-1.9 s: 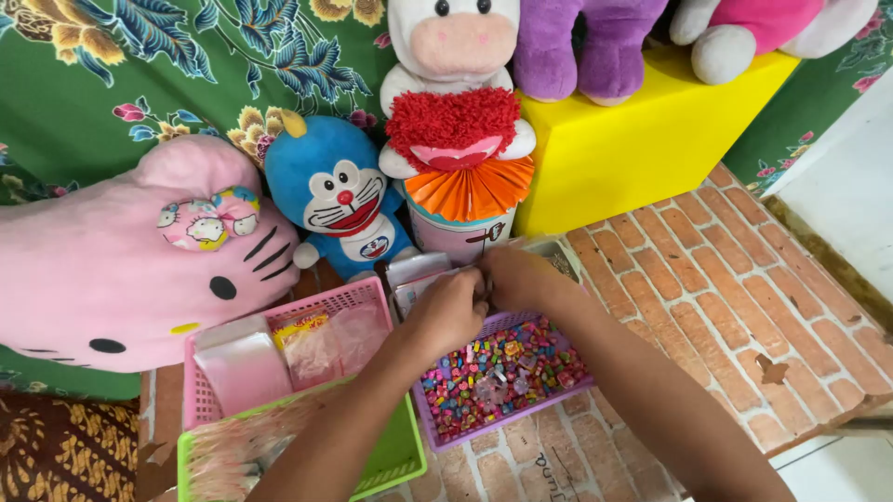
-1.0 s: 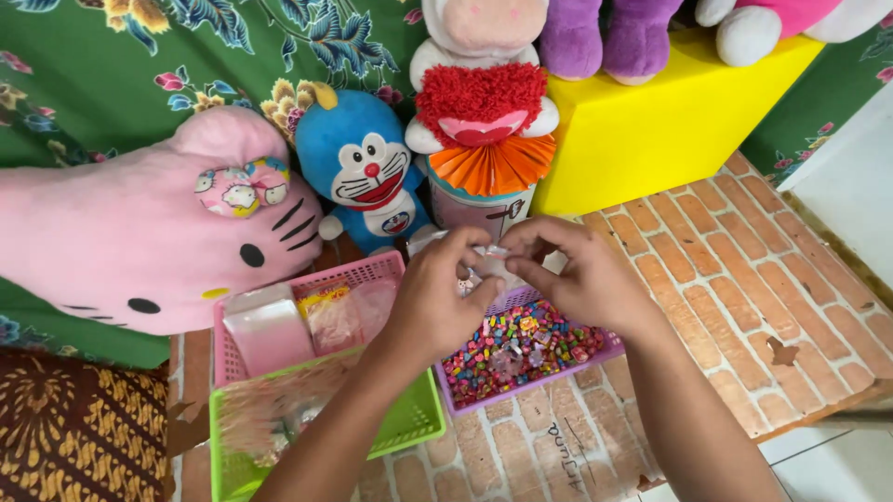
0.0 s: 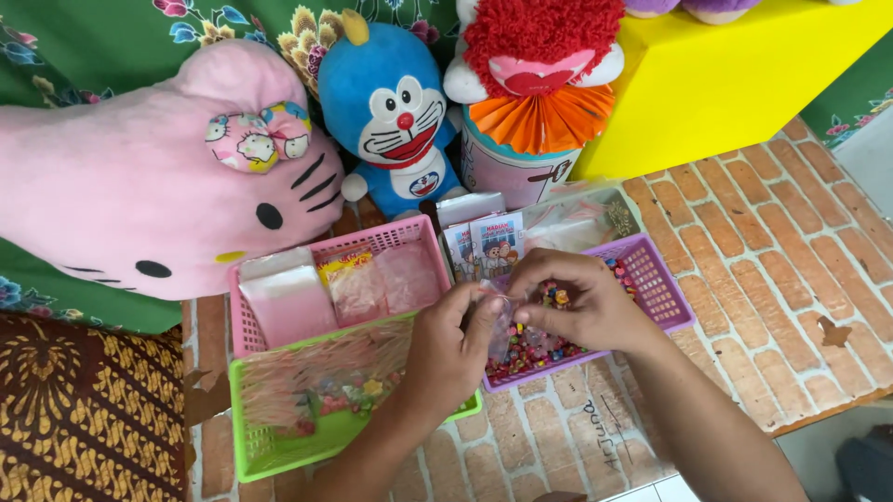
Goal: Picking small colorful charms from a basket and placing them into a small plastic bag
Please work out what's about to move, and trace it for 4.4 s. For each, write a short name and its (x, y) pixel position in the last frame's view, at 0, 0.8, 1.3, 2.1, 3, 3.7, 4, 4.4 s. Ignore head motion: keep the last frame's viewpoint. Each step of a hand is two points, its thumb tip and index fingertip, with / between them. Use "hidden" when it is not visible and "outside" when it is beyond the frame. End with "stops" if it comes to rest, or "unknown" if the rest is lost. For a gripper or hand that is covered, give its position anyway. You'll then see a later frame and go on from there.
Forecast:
small clear plastic bag: (497, 312) (512, 309) (506, 308) (488, 303) (473, 295) (475, 292) (474, 289) (492, 305)
left hand: (495, 295)/(500, 306) (507, 309)/(505, 295) (501, 300)/(501, 289) (484, 301)/(487, 284) (469, 289)/(475, 265) (474, 291)/(478, 268) (473, 291)/(476, 279) (490, 292)/(489, 301)
right hand: (508, 314)/(501, 294) (521, 301)/(518, 299) (517, 320)/(491, 289) (508, 331)/(521, 330) (516, 315)/(512, 306) (504, 325)/(505, 318) (504, 295)/(489, 294) (520, 290)/(510, 273)

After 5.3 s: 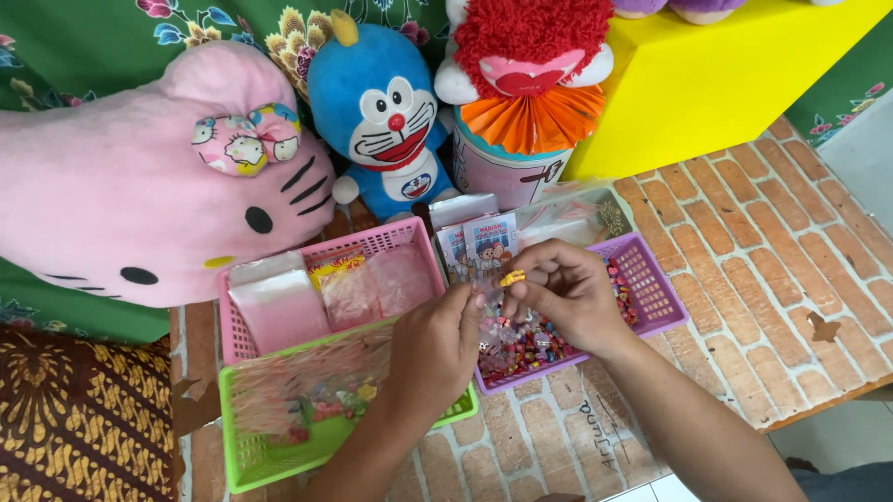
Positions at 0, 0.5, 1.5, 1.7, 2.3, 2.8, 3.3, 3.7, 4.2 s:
yellow-orange charm: (512, 278) (509, 277) (496, 279) (493, 290) (483, 296) (494, 297) hidden hidden hidden
left hand: (479, 299)/(480, 299) (478, 300)/(478, 292) (484, 303)/(488, 293) (489, 303)/(489, 292) (486, 304)/(490, 290) (504, 319)/(493, 291) (484, 305)/(491, 305) (475, 301)/(479, 294) (476, 300)/(479, 286)
right hand: (515, 287)/(512, 271) (509, 281)/(516, 274) (505, 269)/(503, 273) (495, 277)/(495, 285) (486, 296)/(489, 296) (499, 283)/(493, 285) (509, 276)/(506, 272) (517, 307)/(515, 302) (510, 323)/(513, 306)

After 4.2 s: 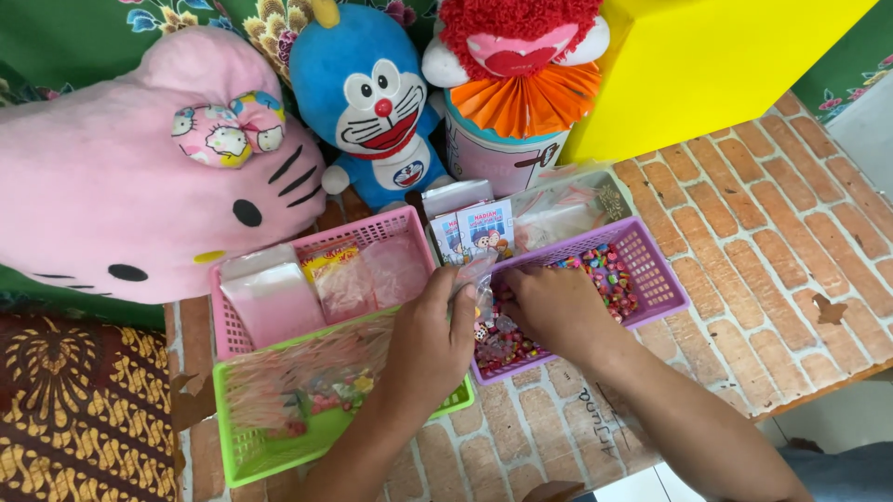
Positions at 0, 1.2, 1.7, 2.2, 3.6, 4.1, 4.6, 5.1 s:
pink and yellow charm: hidden (496, 278) (509, 264) (505, 270) (514, 272) (500, 290) stops
right hand: (509, 312)/(512, 295) (489, 290)/(486, 274) (505, 277)/(501, 262) (505, 283)/(497, 263) (516, 274)/(493, 269) (502, 305)/(504, 292) (496, 301)/(489, 284) (494, 288)/(489, 273)

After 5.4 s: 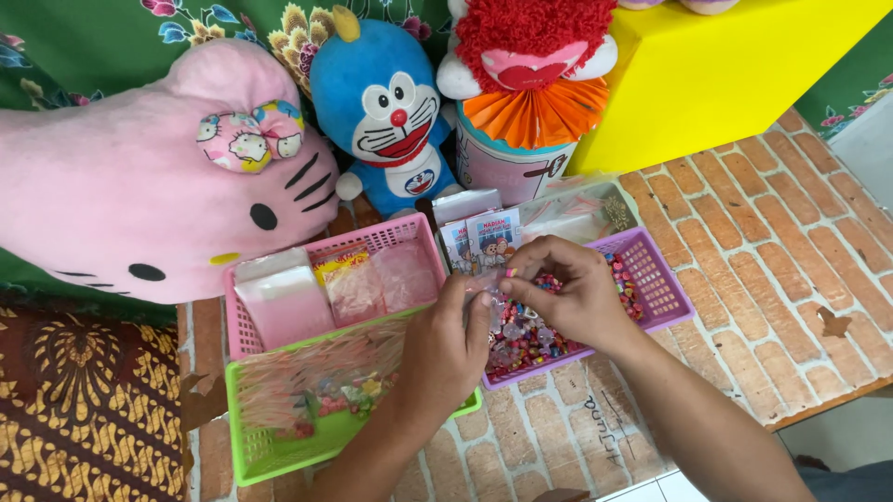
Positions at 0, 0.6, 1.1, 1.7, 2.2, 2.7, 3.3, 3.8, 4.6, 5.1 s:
small clear plastic bag: (487, 290) (486, 290) (486, 291) (483, 290) (485, 293) (487, 294) (487, 293) (488, 294) (498, 299) (497, 305)
pink and yellow charm: (511, 273) (513, 272) (512, 277) (504, 283) (507, 285) (507, 281) (510, 278) (512, 285) (507, 278) (495, 290)
left hand: (488, 298)/(485, 291) (488, 298)/(480, 283) (484, 298)/(484, 293) (481, 297)/(477, 282) (485, 296)/(481, 283) (485, 297)/(483, 284) (483, 296)/(483, 285) (484, 297)/(484, 285) (489, 296)/(499, 284) (489, 299)/(498, 277)
right hand: (501, 286)/(506, 267) (501, 283)/(507, 267) (503, 283)/(505, 270) (498, 294)/(504, 274) (499, 291)/(495, 276) (510, 279)/(493, 267) (511, 280)/(498, 266) (501, 293)/(517, 283) (506, 279)/(503, 270) (494, 289)/(485, 281)

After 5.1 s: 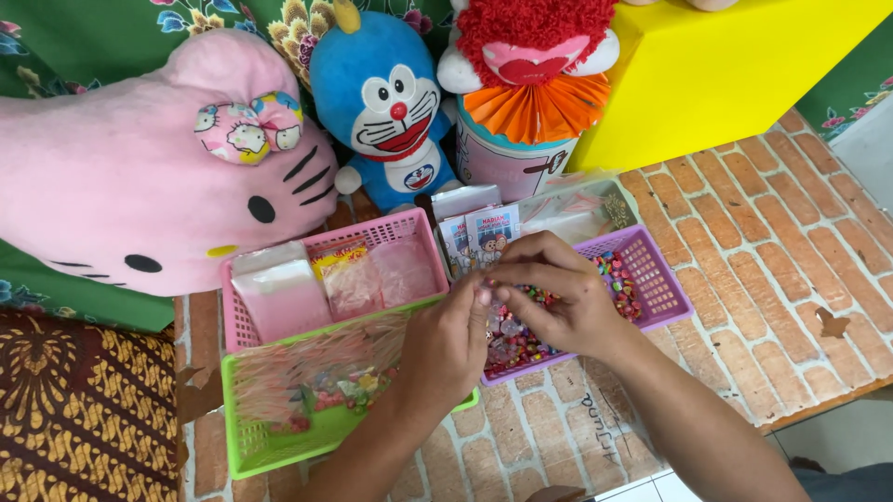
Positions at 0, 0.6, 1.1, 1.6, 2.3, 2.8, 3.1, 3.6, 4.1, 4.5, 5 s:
small clear plastic bag: (494, 300) (496, 297) (492, 299) (494, 294) (497, 292) (497, 291) (504, 284) (507, 281) (503, 283) (500, 289) (503, 282)
left hand: (486, 294)/(495, 272) (489, 296)/(492, 267) (498, 298)/(494, 270) (516, 309)/(495, 275) (512, 310)/(495, 280) (515, 310)/(494, 293) (509, 312)/(489, 307) (508, 310)/(495, 288) (505, 305)/(499, 301) (501, 301)/(500, 289) (497, 302)/(486, 292)
right hand: (491, 283)/(483, 275) (506, 275)/(498, 273) (504, 279)/(497, 282) (506, 281)/(516, 283) (514, 268)/(508, 280) (504, 276)/(501, 272) (508, 277)/(509, 254) (506, 281)/(500, 235) (507, 280)/(507, 243) (498, 285)/(504, 293) (509, 277)/(505, 266)

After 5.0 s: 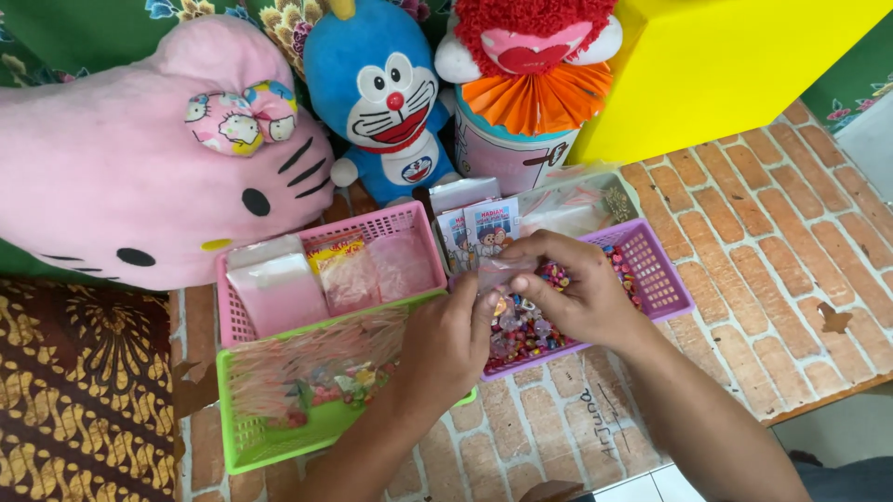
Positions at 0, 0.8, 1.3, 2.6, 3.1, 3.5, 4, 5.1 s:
left hand: (496, 297)/(485, 287) (506, 298)/(496, 281) (503, 305)/(496, 288) (501, 305)/(495, 292) (476, 288)/(481, 288) stops
right hand: (509, 272)/(505, 260) (509, 272)/(507, 275) (499, 294)/(500, 286) (504, 275)/(495, 280) (497, 282)/(501, 285) (497, 305)/(504, 302) (498, 311)/(501, 307) (504, 306)/(504, 301)

